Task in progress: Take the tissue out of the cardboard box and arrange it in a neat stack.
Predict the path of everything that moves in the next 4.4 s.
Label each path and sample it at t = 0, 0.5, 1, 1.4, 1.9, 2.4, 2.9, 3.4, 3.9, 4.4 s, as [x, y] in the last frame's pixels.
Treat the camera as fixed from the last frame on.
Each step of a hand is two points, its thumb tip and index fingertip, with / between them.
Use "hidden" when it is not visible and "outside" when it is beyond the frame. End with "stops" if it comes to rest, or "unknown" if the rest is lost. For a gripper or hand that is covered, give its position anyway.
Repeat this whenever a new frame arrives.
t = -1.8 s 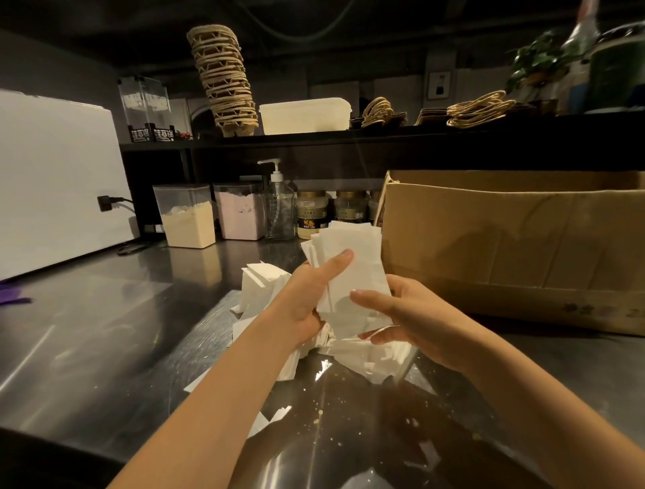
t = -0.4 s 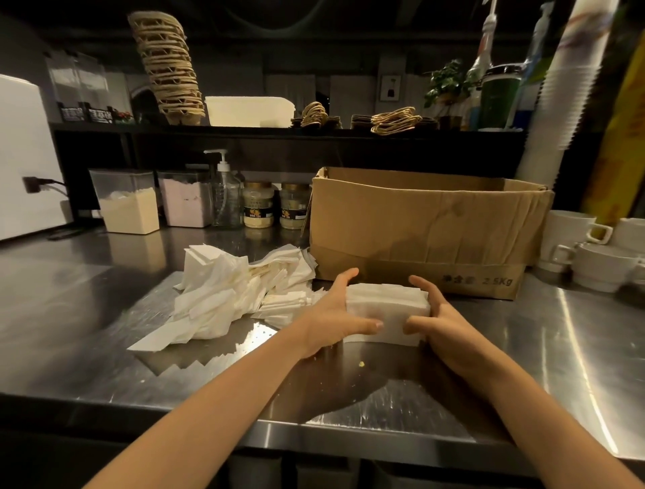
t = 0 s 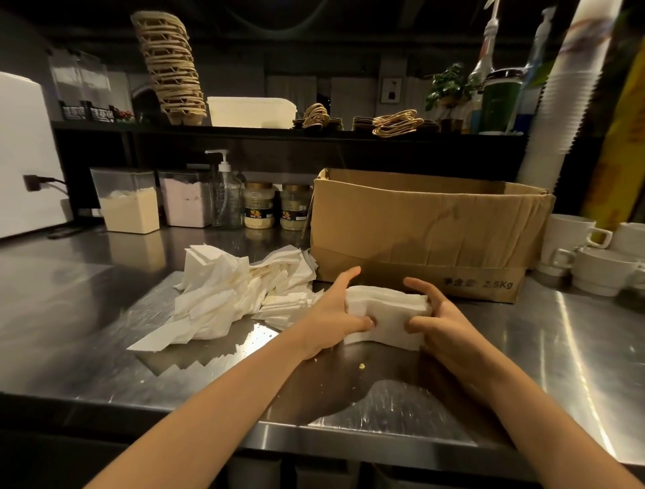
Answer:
stack of white tissues: [386, 318] [388, 317] [388, 313] [387, 320] [386, 318] [385, 318] [378, 311] [327, 200] [295, 82] [276, 58]
left hand: [375, 325]/[360, 267] [377, 322]/[361, 265] [375, 320]/[360, 265] [379, 328]/[366, 271] [379, 320]/[379, 290] [377, 323]/[372, 279] [368, 311]/[366, 291] [311, 195]/[315, 190] [276, 67]/[284, 83] [264, 51]/[267, 60]
right hand: [402, 330]/[398, 280] [401, 325]/[400, 278] [407, 321]/[400, 286] [399, 330]/[394, 283] [395, 323]/[394, 295] [391, 324]/[393, 290] [394, 316]/[388, 295] [338, 195]/[335, 186] [306, 69]/[303, 76] [287, 45]/[289, 47]

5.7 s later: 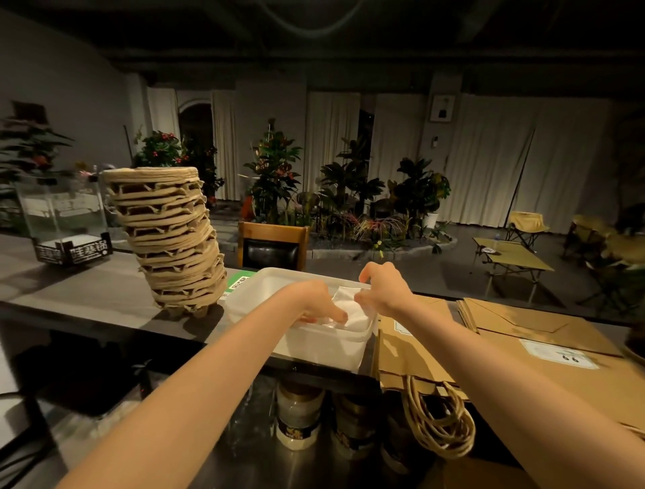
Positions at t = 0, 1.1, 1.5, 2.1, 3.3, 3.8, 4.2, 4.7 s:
left hand: [347, 313]/[327, 312] outside outside outside outside outside unknown
right hand: [355, 294]/[361, 278] outside outside outside outside outside outside outside

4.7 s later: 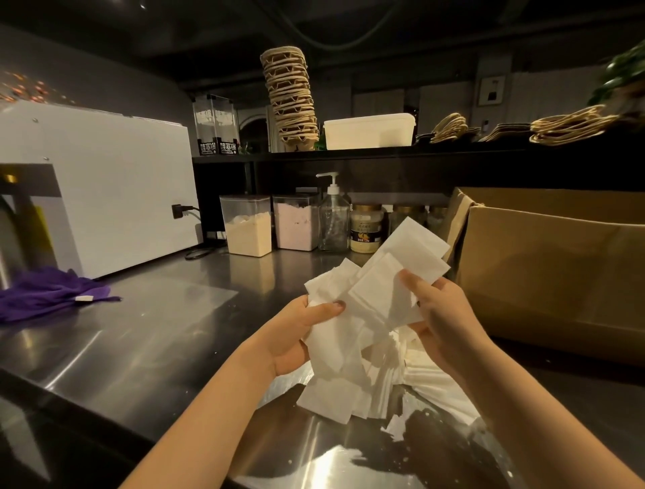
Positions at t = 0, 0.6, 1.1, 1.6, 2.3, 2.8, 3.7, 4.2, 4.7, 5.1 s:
bunch of white tissues: [363, 297] [361, 309] [358, 300] [354, 316] [360, 309] [346, 307] [361, 317] [367, 315] [369, 311] [369, 317]
left hand: [345, 305]/[353, 295] [349, 312]/[356, 301] [334, 296]/[342, 290] [339, 287]/[353, 284] [349, 296]/[361, 287] [352, 305]/[354, 282] [368, 318]/[366, 301] [377, 340]/[375, 309] [368, 339]/[369, 308] [373, 333]/[371, 309]
right hand: [398, 271]/[402, 262] [409, 264]/[414, 262] [381, 274]/[374, 262] [358, 301]/[369, 290] [386, 282]/[389, 291] [389, 270]/[393, 282] [375, 278]/[376, 283] [394, 272]/[387, 277] [390, 276]/[383, 277] [387, 277]/[385, 280]

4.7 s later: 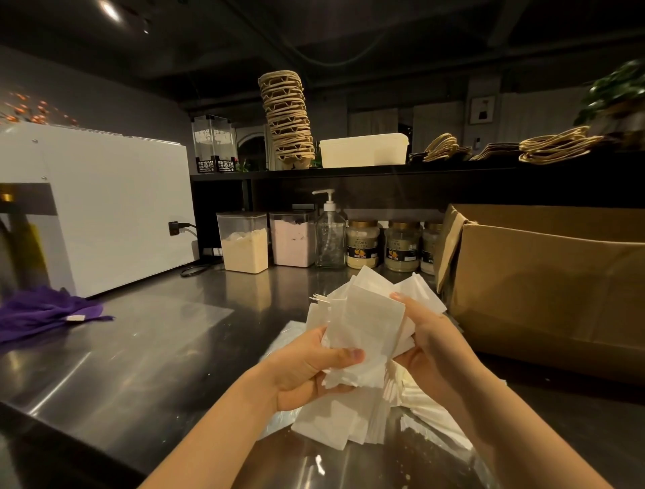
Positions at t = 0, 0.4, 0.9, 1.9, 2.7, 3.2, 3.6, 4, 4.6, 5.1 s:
bunch of white tissues: [365, 331] [365, 336] [355, 335] [354, 334] [362, 343] [366, 350] [363, 339] [359, 338] [353, 338] [352, 341]
left hand: [364, 360]/[366, 327] [369, 354]/[367, 327] [353, 330]/[356, 314] [346, 324]/[359, 317] [361, 367]/[368, 332] [370, 374]/[378, 338] [363, 350]/[367, 334] [344, 320]/[359, 310] [353, 327]/[361, 314] [360, 337]/[361, 315]
right hand: [385, 295]/[379, 295] [383, 295]/[381, 298] [390, 291]/[382, 286] [360, 311]/[358, 313] [363, 298]/[358, 312] [371, 307]/[360, 306] [426, 264]/[416, 261] [371, 299]/[364, 302] [364, 312]/[378, 300] [356, 309]/[367, 301]

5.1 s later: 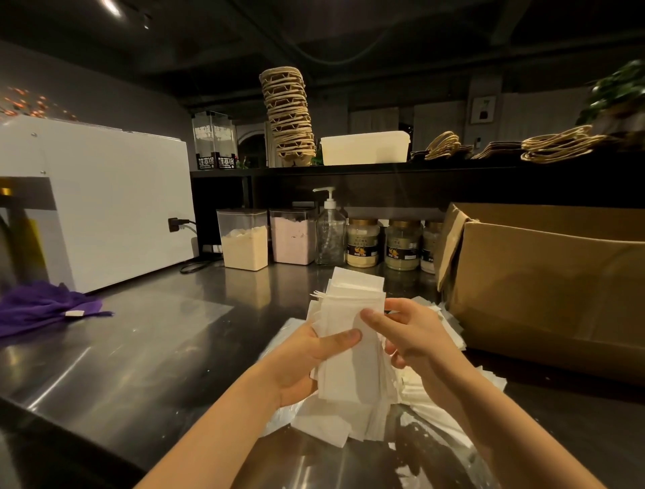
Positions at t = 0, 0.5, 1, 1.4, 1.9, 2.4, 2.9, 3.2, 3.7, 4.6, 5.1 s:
bunch of white tissues: [353, 338] [345, 329] [347, 321] [360, 340] [351, 339] [359, 339] [310, 304] [305, 305] [307, 305] [308, 305] [297, 301]
left hand: [361, 334]/[362, 312] [347, 316]/[355, 303] [352, 322]/[355, 307] [367, 356]/[367, 327] [360, 339]/[358, 324] [349, 310]/[367, 317] [311, 298]/[316, 286] [306, 298]/[307, 285] stops
right hand: [357, 306]/[367, 299] [338, 322]/[350, 307] [346, 314]/[358, 309] [391, 280]/[373, 287] [419, 255]/[406, 251] [379, 292]/[369, 297] [362, 319]/[352, 323] [360, 381]/[334, 365] [353, 410]/[326, 389] [354, 401]/[328, 388] [362, 311]/[350, 320]

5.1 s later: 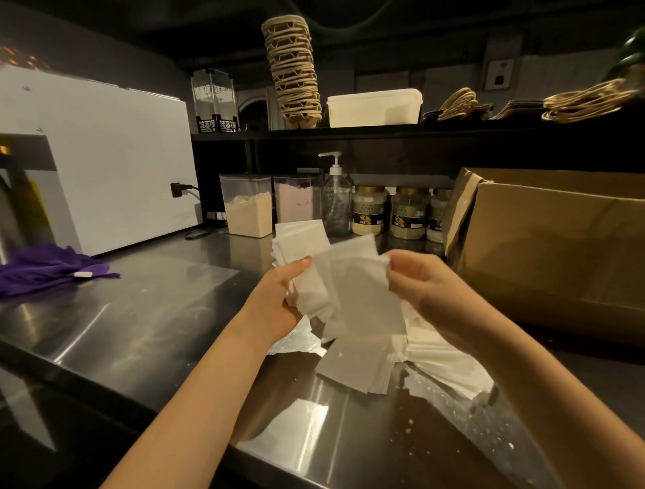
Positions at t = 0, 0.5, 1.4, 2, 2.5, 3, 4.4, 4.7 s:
bunch of white tissues: [303, 262] [356, 294] [355, 292] [359, 288] [332, 281] [300, 267] [302, 266] [325, 276]
loose white tissues: [358, 363] [358, 363] [358, 363] [358, 363] [358, 363] [358, 363] [385, 292] [394, 282]
left hand: [315, 261]/[318, 250] [341, 273]/[360, 267] [338, 266]/[357, 266] [341, 267]/[362, 269] [336, 268]/[342, 258] [304, 254]/[306, 252] [301, 252]/[307, 250] [334, 267]/[341, 260]
right hand: [370, 270]/[358, 278] [375, 274]/[362, 279] [386, 266]/[380, 273] [387, 265]/[384, 270] [396, 260]/[392, 249] [379, 350]/[344, 314] [389, 247]/[378, 241] [391, 254]/[376, 238]

